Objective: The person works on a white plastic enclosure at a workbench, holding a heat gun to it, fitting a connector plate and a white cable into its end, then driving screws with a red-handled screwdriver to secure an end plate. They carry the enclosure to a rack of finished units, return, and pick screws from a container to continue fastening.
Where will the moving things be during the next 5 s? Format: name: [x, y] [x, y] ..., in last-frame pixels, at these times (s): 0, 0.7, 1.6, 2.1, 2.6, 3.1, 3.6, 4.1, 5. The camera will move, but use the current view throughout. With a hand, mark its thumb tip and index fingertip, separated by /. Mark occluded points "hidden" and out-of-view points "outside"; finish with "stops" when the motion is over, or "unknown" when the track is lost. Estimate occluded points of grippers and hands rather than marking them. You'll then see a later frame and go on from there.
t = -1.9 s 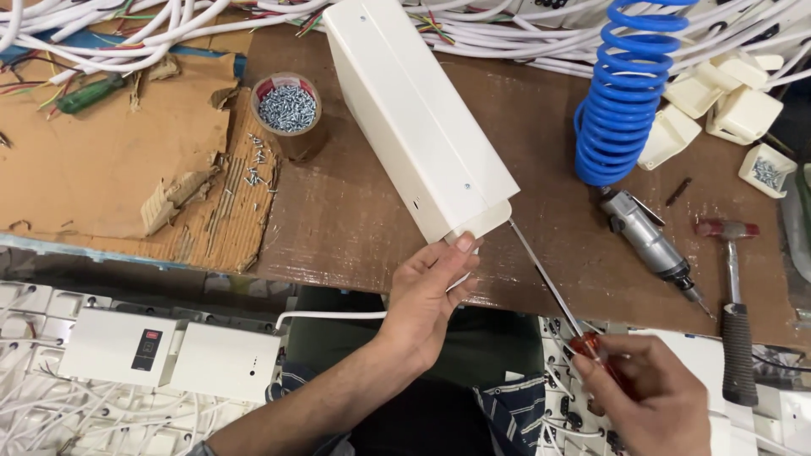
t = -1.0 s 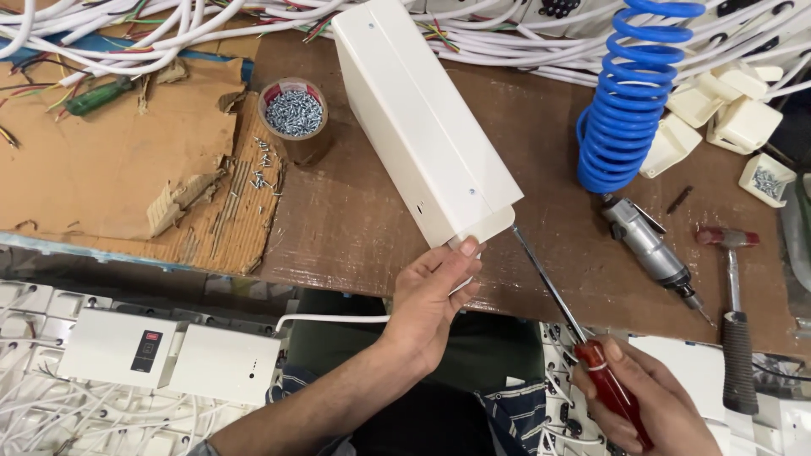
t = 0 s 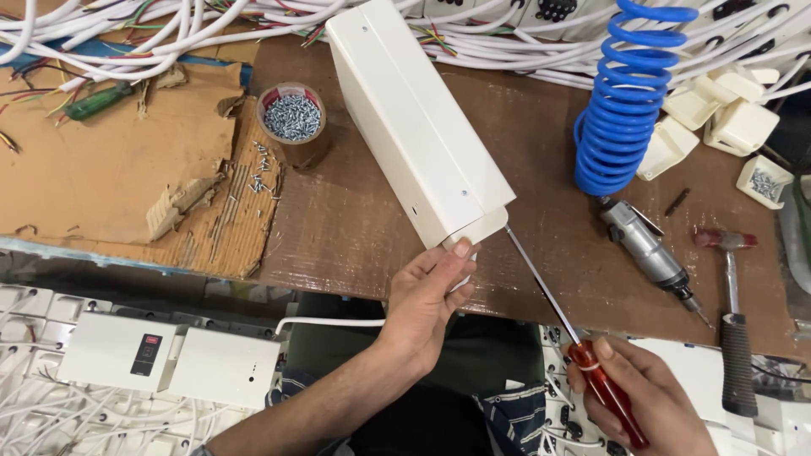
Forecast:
red-handled screwdriver: [577, 342] [578, 341] [575, 340] [561, 336] [564, 341] [562, 338] [565, 340] [547, 362] [511, 368]
left hand: [461, 249]/[468, 254] [462, 309]/[455, 310] [423, 73]/outside [418, 79]/outside [420, 80]/outside [415, 69]/outside [305, 109]/[296, 91] [299, 109]/[297, 99] [422, 260]/[434, 262]
right hand: [604, 341]/[576, 353] [595, 372]/[596, 354] [584, 373]/[592, 350] [580, 368]/[585, 351] [574, 368]/[577, 346] [588, 348]/[565, 354] [576, 375]/[578, 350] [561, 402]/[562, 371] [525, 399]/[527, 371]

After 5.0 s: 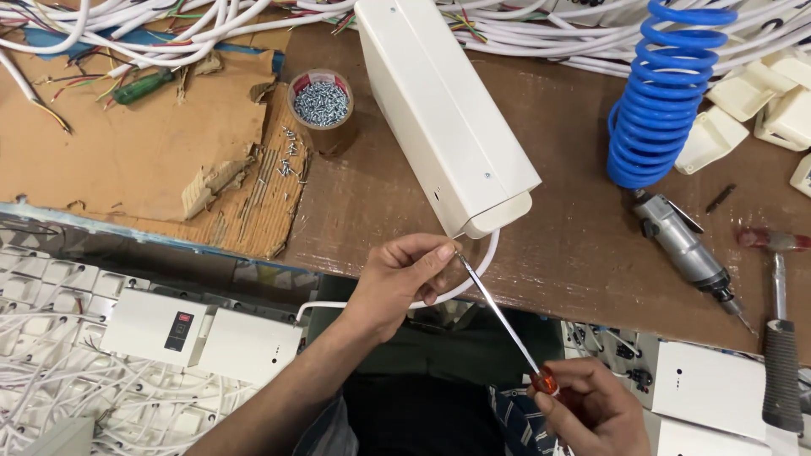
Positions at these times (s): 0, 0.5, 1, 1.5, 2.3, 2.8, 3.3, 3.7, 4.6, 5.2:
white box enclosure with cable: [444, 111] [444, 111] [444, 111] [445, 116] [443, 122] [448, 114] [457, 97] [453, 94] [458, 96] [438, 82]
red-handled screwdriver: [532, 365] [534, 354] [532, 355] [530, 347] [549, 339] [542, 346] [577, 306] [571, 305] stops
small metal screw: [456, 252] [452, 258] [473, 241] hidden hidden hidden hidden hidden hidden hidden
left hand: [443, 249]/[455, 253] [445, 254]/[452, 252] [470, 252]/[483, 252] [484, 234]/[494, 231] [494, 226]/[498, 231] [473, 222]/[498, 233] [508, 199]/[524, 206] [508, 200]/[525, 208] [506, 208]/[527, 215] [549, 134]/[544, 109]
right hand: [546, 397]/[549, 369] [544, 386]/[560, 361] [545, 390]/[551, 369] [535, 376]/[548, 352] [554, 367]/[565, 345] [548, 377]/[549, 363] [587, 340]/[599, 324] [591, 334]/[596, 327] [591, 330]/[588, 337] [577, 337]/[594, 311]

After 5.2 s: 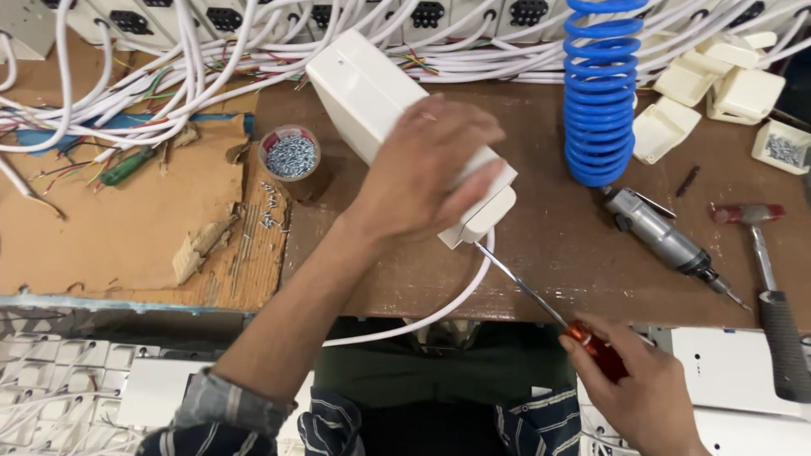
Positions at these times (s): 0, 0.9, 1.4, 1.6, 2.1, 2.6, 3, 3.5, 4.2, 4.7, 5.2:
white box enclosure with cable: [393, 127] [393, 117] [397, 113] [400, 110] [398, 109] [393, 114] stops
red-handled screwdriver: [558, 318] [574, 269] [573, 282] [575, 265] [575, 265] [574, 264] [572, 264] [570, 270] [572, 262] [569, 271] [611, 236]
left hand: [491, 161]/[485, 139] [495, 130]/[495, 119] [500, 132]/[498, 126] [502, 131]/[500, 125] [501, 127]/[499, 123] [492, 132]/[493, 123] stops
right hand: [569, 345]/[582, 317] [596, 282]/[590, 289] [589, 284]/[586, 309] [596, 285]/[600, 272] [597, 286]/[596, 279] [597, 277]/[591, 278] [593, 287]/[592, 266] [593, 285]/[587, 281] [594, 285]/[594, 276] [595, 288]/[583, 286] [637, 263]/[643, 247]

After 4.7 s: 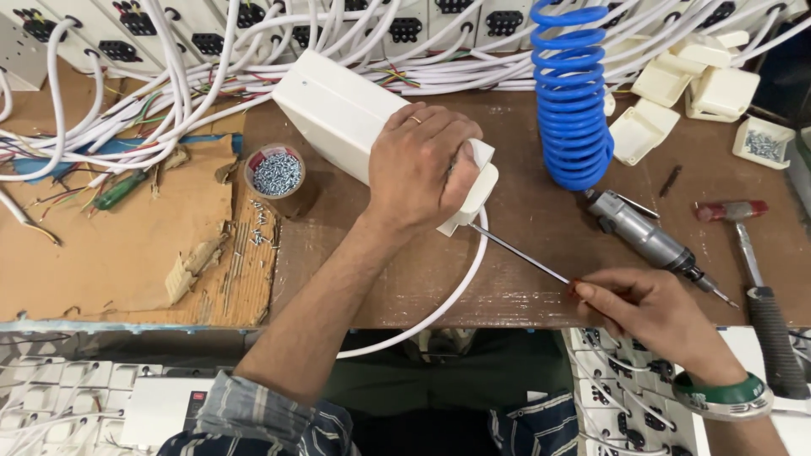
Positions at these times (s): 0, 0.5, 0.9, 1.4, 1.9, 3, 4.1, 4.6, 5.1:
red-handled screwdriver: [561, 279] [601, 242] [605, 228] [595, 240] [598, 259] [589, 252] [590, 249] [592, 251] [575, 304]
left hand: [469, 153]/[470, 138] [468, 153]/[472, 138] [467, 154]/[468, 137] [466, 158]/[468, 140] [462, 165]/[463, 150] [462, 171]/[463, 156] [455, 172]/[459, 153] stops
right hand: [588, 295]/[576, 293] [627, 268]/[633, 251] [639, 247]/[648, 227] [638, 257]/[638, 271] [631, 264]/[621, 279] [607, 285]/[627, 257] [612, 282]/[627, 259] [617, 277]/[617, 268] [606, 335]/[604, 309]

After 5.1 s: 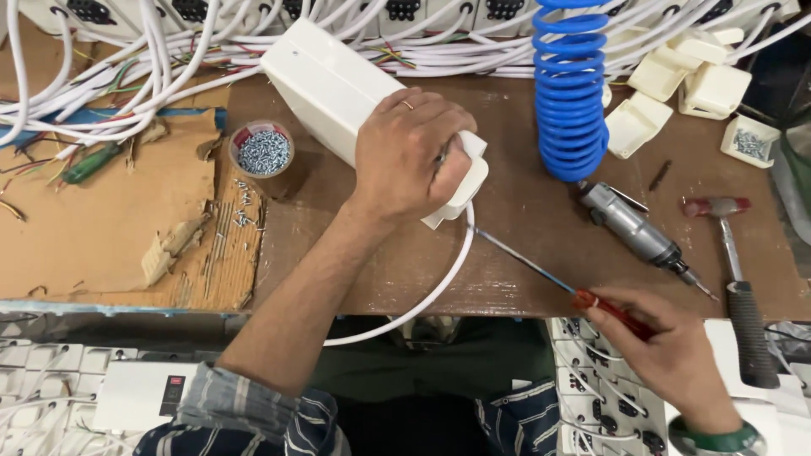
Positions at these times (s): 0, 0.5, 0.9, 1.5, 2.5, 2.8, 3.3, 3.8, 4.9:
red-handled screwdriver: [566, 288] [540, 285] [541, 278] [543, 285] [542, 289] [540, 277] [537, 284] [545, 286] [544, 290]
right hand: [596, 317]/[594, 292] [561, 313]/[565, 290] [559, 301]/[563, 285] [572, 298]/[566, 309] [572, 305]/[572, 322] [558, 300]/[567, 282] [547, 309]/[564, 287] [558, 285]/[557, 310] [553, 313]/[569, 292]

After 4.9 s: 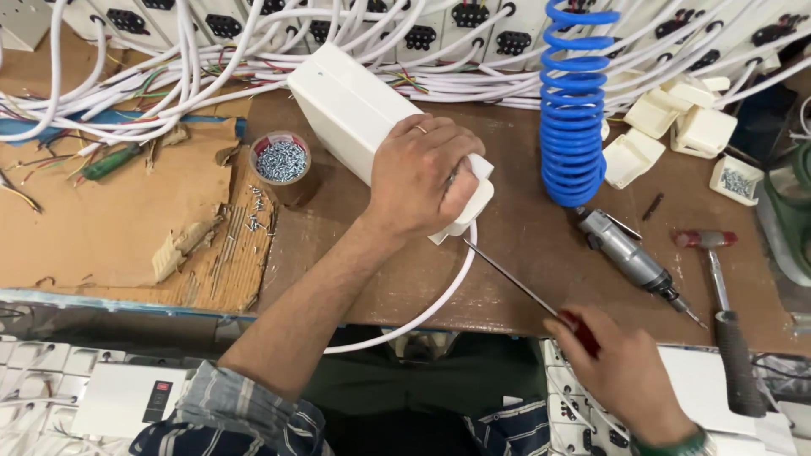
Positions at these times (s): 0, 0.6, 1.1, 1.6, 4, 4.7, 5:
white box enclosure with cable: [375, 132] [374, 130] [375, 130] [374, 129] [206, 316] outside outside
red-handled screwdriver: [545, 307] [562, 240] [562, 240] [562, 240] hidden hidden hidden
left hand: [469, 167]/[474, 154] [472, 166]/[478, 150] [469, 169]/[474, 147] [470, 167]/[475, 149] [214, 413]/[239, 357] outside outside
right hand: [553, 329]/[569, 310] [491, 204]/[471, 228] [487, 199]/[471, 231] [488, 196]/[474, 222] outside/[185, 432] [80, 432]/outside outside/[31, 442]

